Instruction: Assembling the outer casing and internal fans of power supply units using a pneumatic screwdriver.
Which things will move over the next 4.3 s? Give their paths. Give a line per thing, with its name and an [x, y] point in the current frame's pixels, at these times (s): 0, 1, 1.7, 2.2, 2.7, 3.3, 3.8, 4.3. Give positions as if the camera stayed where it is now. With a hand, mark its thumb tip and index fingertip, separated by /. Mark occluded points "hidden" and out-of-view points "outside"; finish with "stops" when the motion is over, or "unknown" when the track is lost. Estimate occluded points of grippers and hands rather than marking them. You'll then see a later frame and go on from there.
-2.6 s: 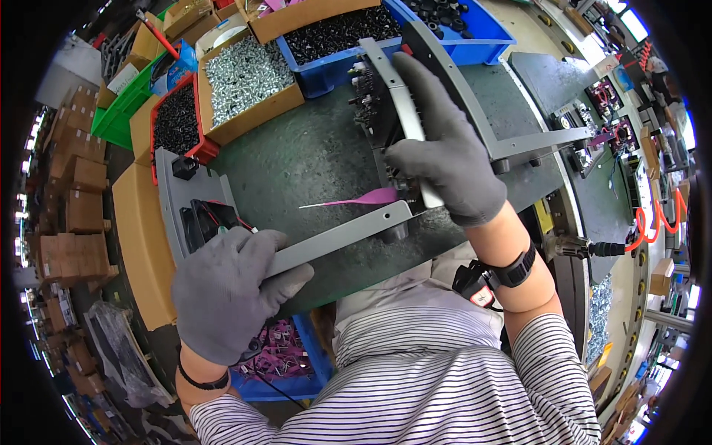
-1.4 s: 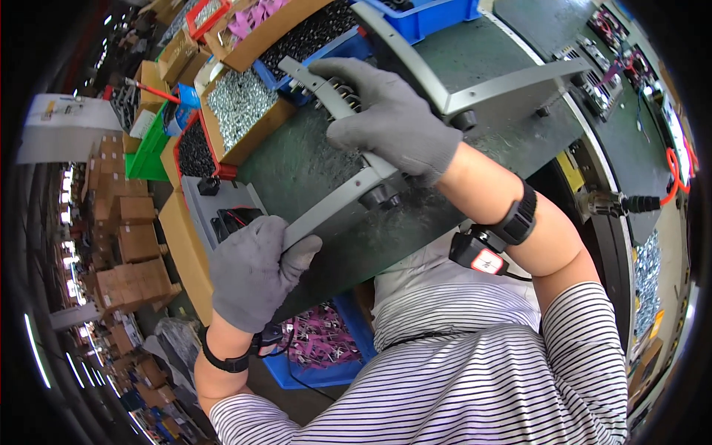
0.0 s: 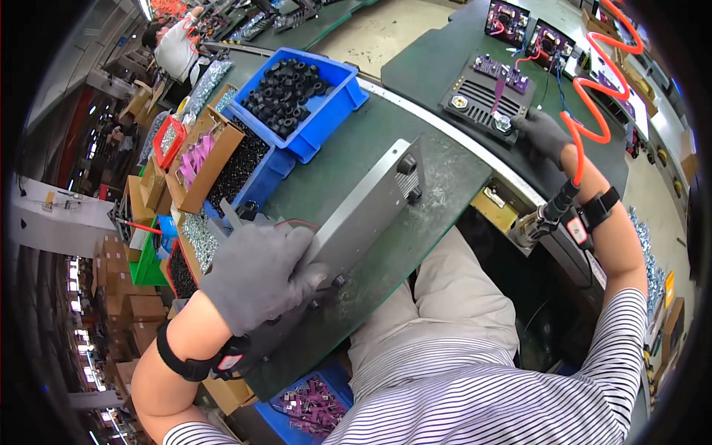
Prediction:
front panel with circuit board and ribbon cable: [487, 98] [390, 108] [369, 130] [364, 127] stops
pneumatic screwdriver with orange hose: [540, 222] [540, 222] [540, 222] [544, 239] [538, 234] [530, 236] [522, 240] [517, 241]
handful of small black screws: hidden hidden hidden hidden hidden [179, 270] [177, 283] [166, 290]
left hand: [312, 276]/[302, 244] [335, 269]/[331, 247] [336, 267]/[328, 245] [321, 270]/[317, 209] [145, 314]/[144, 305] [183, 269]/[178, 263] [175, 274]/[178, 268] [155, 276]/[162, 267]
right hand: [516, 119]/[518, 124] [411, 112]/[424, 125] [414, 114]/[407, 139] [552, 248]/[555, 227] [542, 255]/[522, 226] [553, 256]/[531, 243] [549, 257]/[526, 244] [557, 274]/[537, 256]

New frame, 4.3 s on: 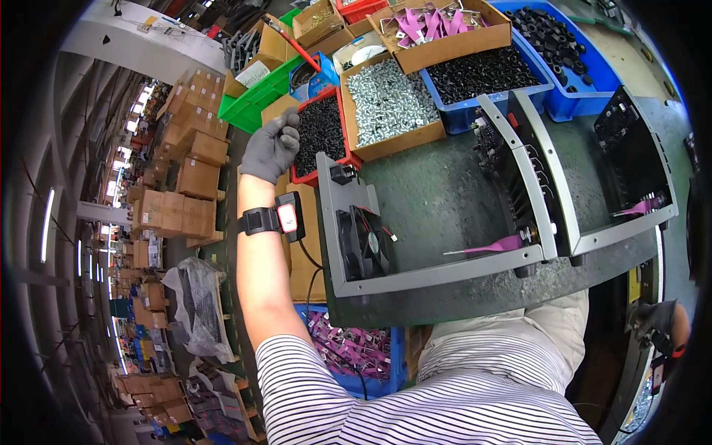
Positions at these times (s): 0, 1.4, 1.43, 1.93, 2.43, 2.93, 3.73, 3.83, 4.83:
gray metal chassis with fan: [629, 229] [629, 229] [629, 229] [629, 229] [629, 229] [645, 236] [617, 225] [618, 229] [585, 206]
pneumatic screwdriver with orange hose: [643, 319] [628, 358] [629, 358] [628, 354] [639, 354] hidden hidden hidden [631, 352]
handful of small black screws: [283, 136] [596, 272] [599, 273] [609, 273] [616, 277] hidden hidden hidden [606, 258]
left hand: [280, 113]/[294, 108] [603, 250]/[610, 256] [606, 251]/[613, 257] [619, 252]/[620, 261] [629, 254]/[623, 269] [681, 243]/[668, 228] [654, 203]/[630, 195] [655, 206]/[637, 198] [608, 239]/[619, 254]
right hand: [642, 362]/[639, 339] [599, 393]/[603, 359] [600, 394]/[604, 357] [594, 393]/[610, 341] [606, 399]/[617, 346] [649, 350]/[653, 317] [646, 347]/[659, 304] [651, 346]/[658, 308] [601, 390]/[608, 339]

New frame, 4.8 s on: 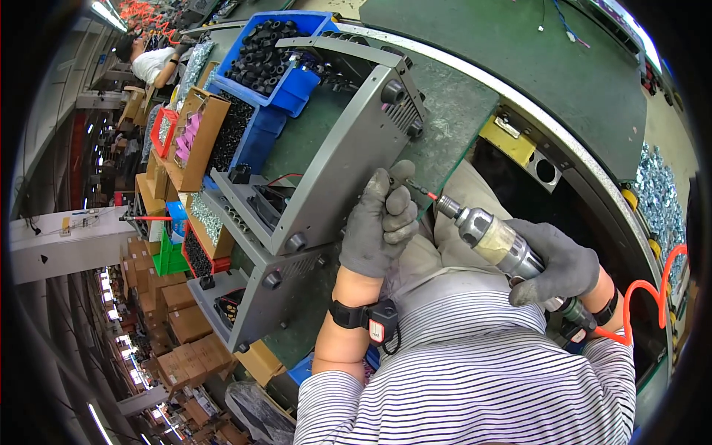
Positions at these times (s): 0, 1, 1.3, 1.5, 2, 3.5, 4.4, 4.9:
gray metal chassis with fan: [345, 167] [345, 167] [345, 178] [344, 183] [345, 179] [347, 163] stops
pneumatic screwdriver with orange hose: [503, 247] [522, 181] [510, 167] [507, 163] [503, 158] [487, 255] [509, 256] [504, 234]
handful of small black screws: [394, 184] hidden hidden hidden hidden [387, 203] [412, 199] hidden
left hand: [377, 169]/[411, 163] [397, 186]/[369, 156] [361, 143]/[333, 106] [369, 161]/[359, 143] [361, 164]/[354, 154] [377, 188]/[398, 191] [415, 174]/[415, 198] [437, 212]/[421, 217]
right hand: [513, 304]/[490, 241] [529, 239]/[511, 179] [522, 221]/[503, 166] [519, 215]/[500, 162] [517, 208]/[498, 157] [497, 312]/[475, 247] [520, 306]/[499, 246] [515, 284]/[500, 235]

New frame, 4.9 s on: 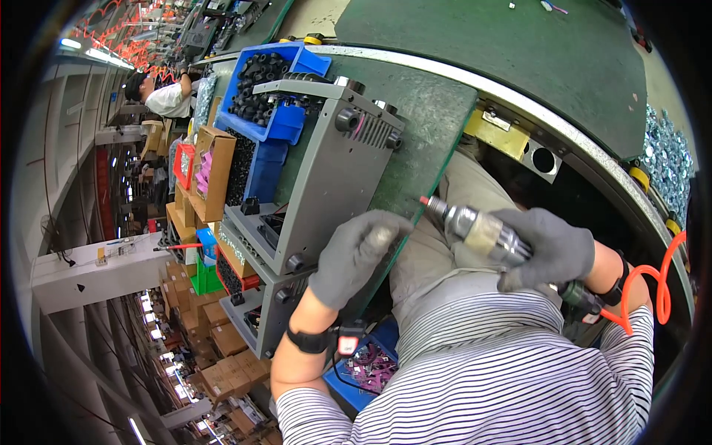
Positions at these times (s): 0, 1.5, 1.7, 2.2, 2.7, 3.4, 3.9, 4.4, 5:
pneumatic screwdriver with orange hose: [492, 238] [501, 230] [488, 257] [429, 301] [420, 310] [416, 320] [409, 335] [368, 325] [348, 337]
handful of small black screws: hidden hidden [351, 263] [353, 281] [340, 283] [340, 291] [328, 306] hidden hidden
left hand: [404, 229]/[405, 230] [316, 261]/[316, 254] [356, 264]/[372, 251] [346, 276]/[352, 259] [325, 277]/[353, 267] [323, 282]/[348, 272] [307, 302]/[334, 284] [253, 336]/[261, 321] [266, 291]/[269, 305]
right hand: [504, 289]/[488, 238] [504, 280]/[491, 226] [493, 312]/[480, 251] [437, 352]/[425, 291] [431, 361]/[417, 302] [427, 369]/[410, 313] [425, 380]/[399, 324] [380, 373]/[371, 320] [353, 374]/[357, 340]

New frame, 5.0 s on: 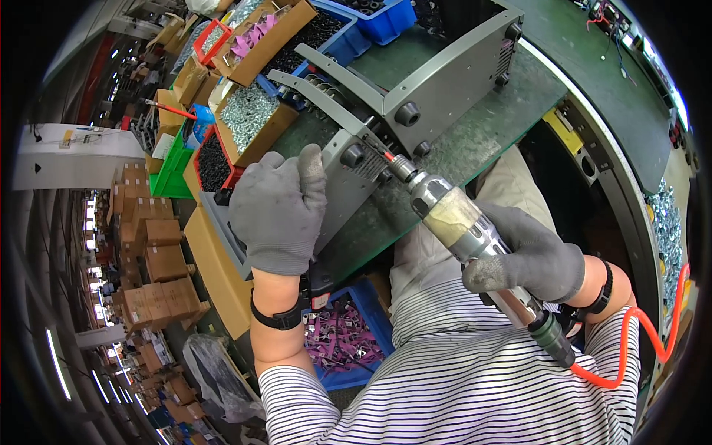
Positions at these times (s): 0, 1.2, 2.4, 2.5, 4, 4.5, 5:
gray metal chassis with fan: [332, 206] [313, 209] [316, 212] [316, 212] [311, 206] stops
pneumatic screwdriver with orange hose: [462, 228] [489, 244] [467, 217] [467, 217] [488, 244] [488, 243] [483, 248]
handful of small black screws: hidden [392, 192] hidden hidden [383, 219] [383, 212] [387, 198]
left hand: [320, 151]/[298, 182] [378, 175]/[405, 174] [348, 181]/[333, 157] [349, 184]/[335, 163] [383, 201]/[399, 197] [382, 198]/[398, 193] [373, 187]/[396, 184]
right hand: [472, 279]/[451, 244] [499, 298]/[475, 238] [471, 271]/[452, 215] [469, 270]/[450, 215] [496, 293]/[473, 236] [497, 295]/[473, 236] [494, 299]/[468, 241]

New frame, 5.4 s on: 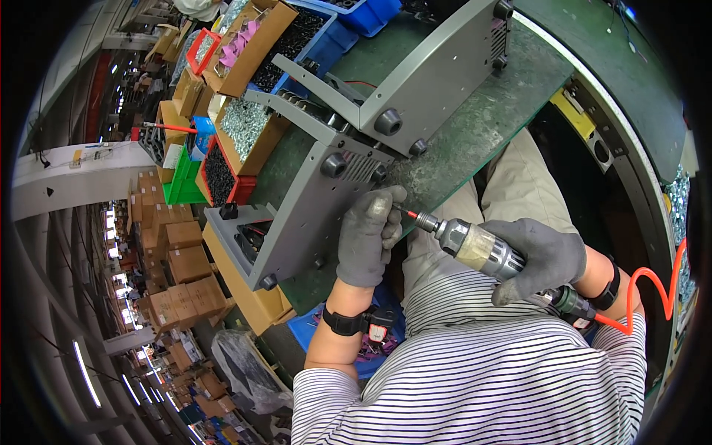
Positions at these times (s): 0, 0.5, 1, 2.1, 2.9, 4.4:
pneumatic screwdriver with orange hose: [484, 251] [474, 219] [462, 220] [489, 247] [505, 278] [525, 278]
left hand: [382, 194]/[399, 193] [326, 203]/[297, 174] [329, 211]/[326, 198] [376, 234]/[364, 204] [416, 239]/[417, 224] [418, 257]/[438, 228]
right hand: [496, 306]/[472, 246] [477, 261]/[462, 223] [464, 258]/[451, 224] [507, 310]/[475, 241] [521, 338]/[491, 259] [543, 339]/[508, 259]

